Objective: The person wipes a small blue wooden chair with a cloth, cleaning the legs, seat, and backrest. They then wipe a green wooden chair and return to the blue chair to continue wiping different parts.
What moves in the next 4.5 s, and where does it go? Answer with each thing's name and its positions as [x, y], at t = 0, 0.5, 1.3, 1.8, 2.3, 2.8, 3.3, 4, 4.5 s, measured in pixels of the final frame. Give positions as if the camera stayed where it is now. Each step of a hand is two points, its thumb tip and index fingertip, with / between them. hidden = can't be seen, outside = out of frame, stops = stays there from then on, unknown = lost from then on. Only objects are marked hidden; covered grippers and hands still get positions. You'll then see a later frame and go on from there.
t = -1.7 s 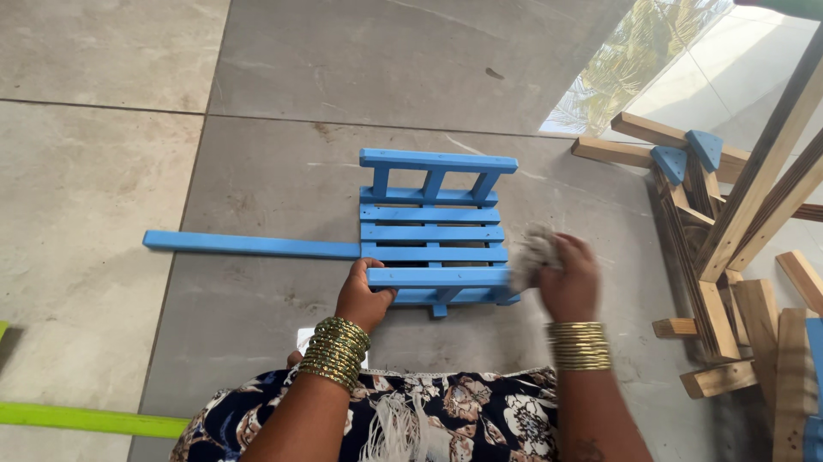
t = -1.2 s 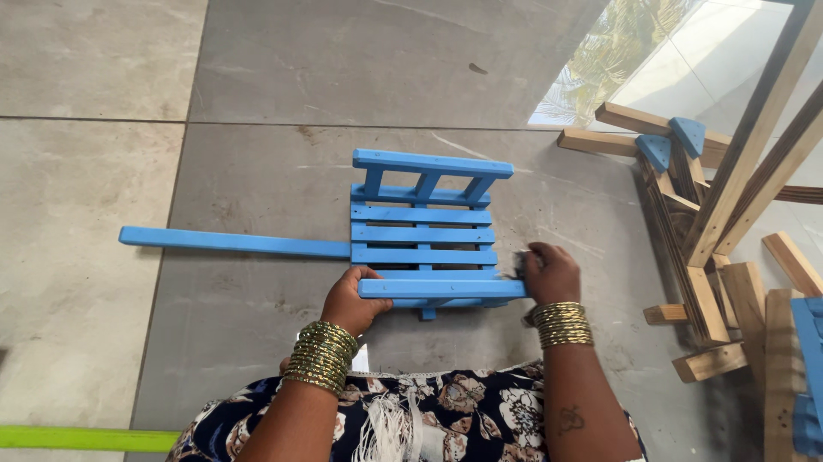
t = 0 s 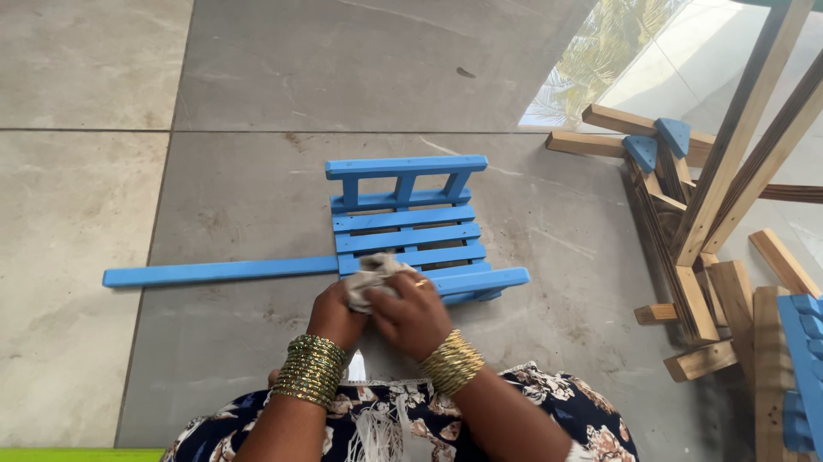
small blue slatted wooden chair with long pole: [406, 237] [408, 238] [408, 241] [398, 240] [401, 248] [405, 252] [394, 248] stops
crumpled off-white cloth: [373, 278] [444, 258] [466, 291] [411, 283] [374, 213] [389, 309] [385, 191] [363, 238] [359, 243]
left hand: [374, 299]/[371, 284] [371, 305]/[364, 280] [356, 264]/[306, 239] [414, 296]/[352, 262] [383, 303]/[373, 281] [377, 293]/[365, 269] [374, 306]/[337, 252] [352, 295]/[330, 244] [352, 295]/[331, 241]
right hand: [380, 311]/[371, 291] [421, 288]/[414, 274] [456, 305]/[462, 275] [412, 304]/[410, 281] [373, 210]/[372, 194] [389, 328]/[378, 311] [393, 184]/[398, 168] [373, 232]/[370, 216] [367, 269]/[358, 257]

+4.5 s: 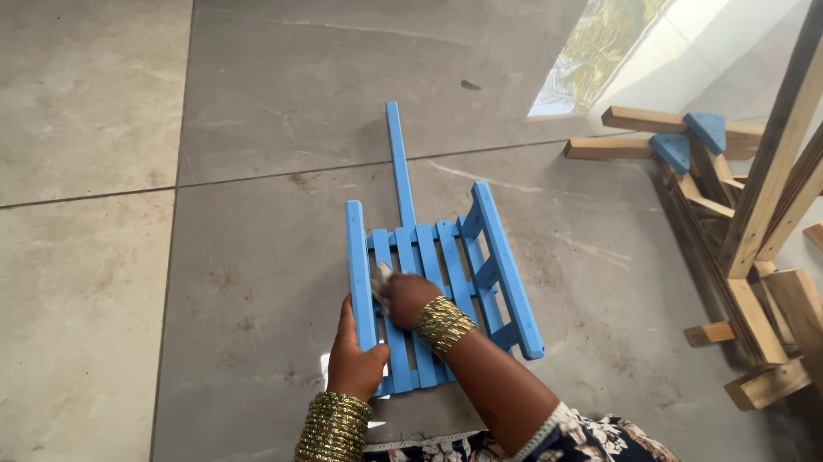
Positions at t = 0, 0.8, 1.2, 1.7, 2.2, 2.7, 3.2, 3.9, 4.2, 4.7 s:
crumpled off-white cloth: [382, 284] [413, 403] [521, 298] [484, 190] [522, 302] [484, 208] [529, 344] [477, 305] [444, 280] [450, 322]
left hand: [381, 348]/[353, 290] [386, 339]/[348, 297] [398, 354]/[366, 299] [391, 354]/[360, 300] [403, 356]/[368, 302] [404, 349]/[365, 299] [421, 355]/[384, 303] [427, 358]/[387, 308] [411, 354]/[368, 306] [403, 344]/[360, 308]
right hand: [393, 311]/[383, 297] [439, 412]/[419, 395] [508, 339]/[506, 303] [481, 202]/[477, 177] [539, 315]/[527, 294] [488, 226]/[476, 205] [511, 384]/[496, 385] [465, 338]/[465, 323] [445, 317]/[436, 290] [462, 355]/[449, 325]

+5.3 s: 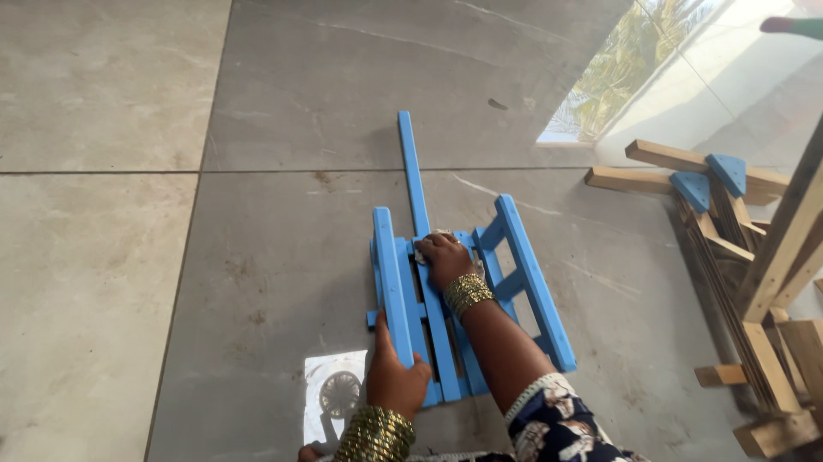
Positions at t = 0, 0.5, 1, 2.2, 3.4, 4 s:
crumpled off-white cloth: [433, 244] [459, 300] [467, 318] [444, 247] [470, 207] [429, 410]
left hand: [416, 357]/[375, 303] [420, 351]/[381, 308] [417, 347]/[384, 308] [420, 369]/[396, 324] [420, 360]/[397, 323] [412, 343]/[390, 316]
right hand: [433, 255]/[417, 241] [457, 327]/[431, 301] [458, 354]/[448, 327] [406, 254]/[402, 233] [467, 220]/[472, 200] [435, 449]/[434, 424]

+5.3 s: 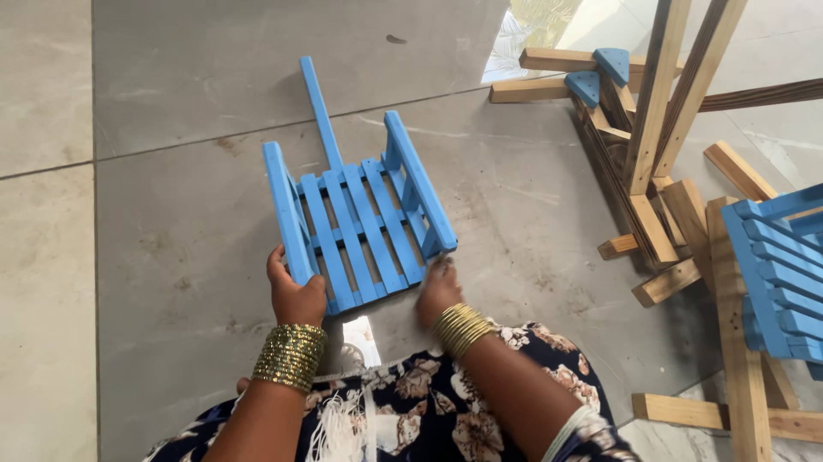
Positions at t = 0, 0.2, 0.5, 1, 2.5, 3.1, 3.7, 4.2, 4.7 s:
small blue slatted wooden chair with long pole: [355, 231] [354, 230] [355, 228] [339, 224] [313, 221] [313, 220] [313, 219] [317, 222] [311, 215]
crumpled off-white cloth: [441, 267] [396, 303] [454, 247] [392, 217] [335, 272] [380, 237] [370, 237] [407, 204] [345, 259]
left hand: [316, 277]/[282, 246] [306, 272]/[275, 240] [323, 255]/[297, 227] [398, 267]/[379, 240] [319, 273]/[321, 262] [324, 264]/[321, 259] [322, 263]/[325, 271] [300, 259]/[334, 273] [307, 262]/[314, 252]
right hand: [426, 301]/[435, 264] [417, 315]/[402, 298] [455, 244]/[463, 233] [400, 242]/[400, 222] [355, 295]/[342, 278] [379, 263]/[384, 237] [367, 260]/[367, 234] [425, 213]/[410, 193] [350, 283]/[334, 255]

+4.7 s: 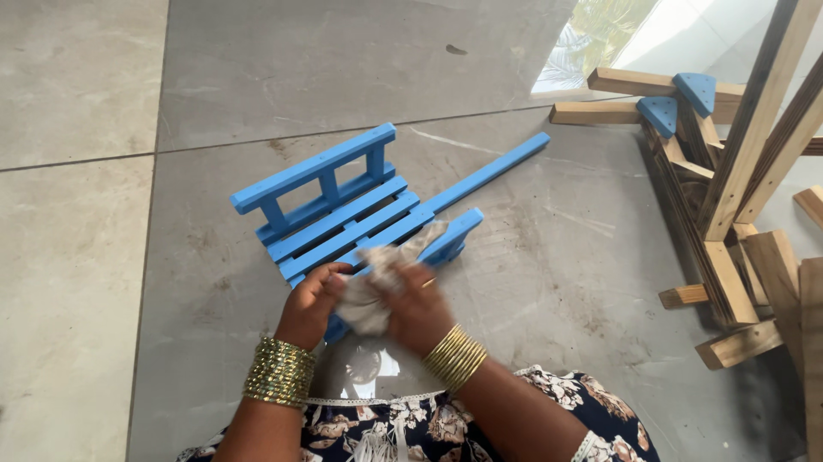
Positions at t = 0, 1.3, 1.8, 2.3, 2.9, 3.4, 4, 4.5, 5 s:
crumpled off-white cloth: [382, 280] [466, 234] [458, 257] [458, 253] [466, 260] [467, 245] [448, 248] [394, 294] [377, 319]
left hand: [343, 280]/[351, 268] [372, 299]/[359, 269] [375, 288]/[361, 262] [380, 285]/[365, 260] [376, 283]/[360, 259] [376, 287]/[361, 262] [379, 281]/[363, 258] stops
right hand: [384, 305]/[371, 275] [469, 245]/[474, 224] [466, 260]/[471, 252] [452, 272]/[455, 263] [474, 264]/[487, 256] [460, 269]/[465, 247] [439, 273]/[435, 237] [393, 313]/[378, 291] [358, 359]/[348, 343]

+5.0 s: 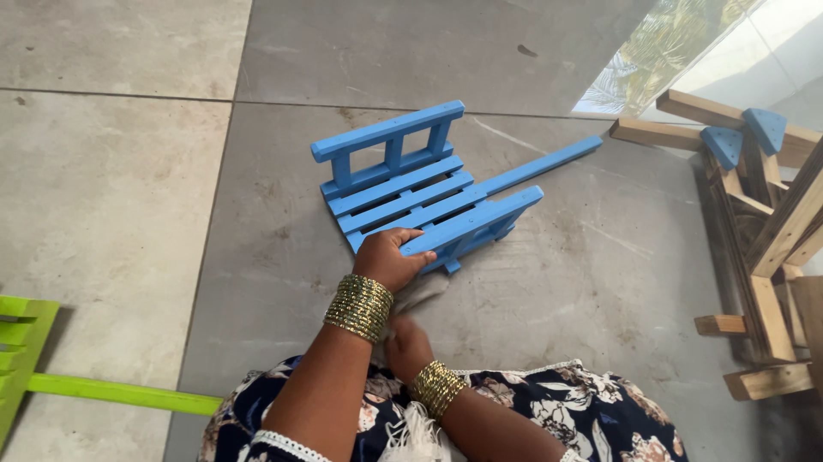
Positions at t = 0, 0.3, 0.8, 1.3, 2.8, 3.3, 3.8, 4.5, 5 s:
small blue slatted wooden chair with long pole: [411, 203] [408, 204] [410, 205] [412, 203] [417, 189] [417, 204] [420, 202] [416, 201] [427, 214]
crumpled off-white cloth: [418, 295] [442, 279] [477, 257] [443, 282] [444, 249] [505, 238] [455, 224] [428, 214] [538, 238]
left hand: [435, 257]/[421, 233] [435, 259]/[421, 234] [423, 261]/[411, 236] [403, 265]/[396, 241] [445, 299]/[430, 266] [448, 298]/[433, 277] [431, 251]/[372, 233] [445, 271]/[382, 254] [445, 276]/[383, 253]
right hand: [394, 330]/[387, 313] [388, 319]/[384, 307] [483, 275]/[488, 260] [465, 291]/[459, 279] [434, 291]/[430, 258] [508, 243]/[518, 228] [464, 265]/[456, 235] [440, 252]/[423, 230] [548, 241]/[557, 224]

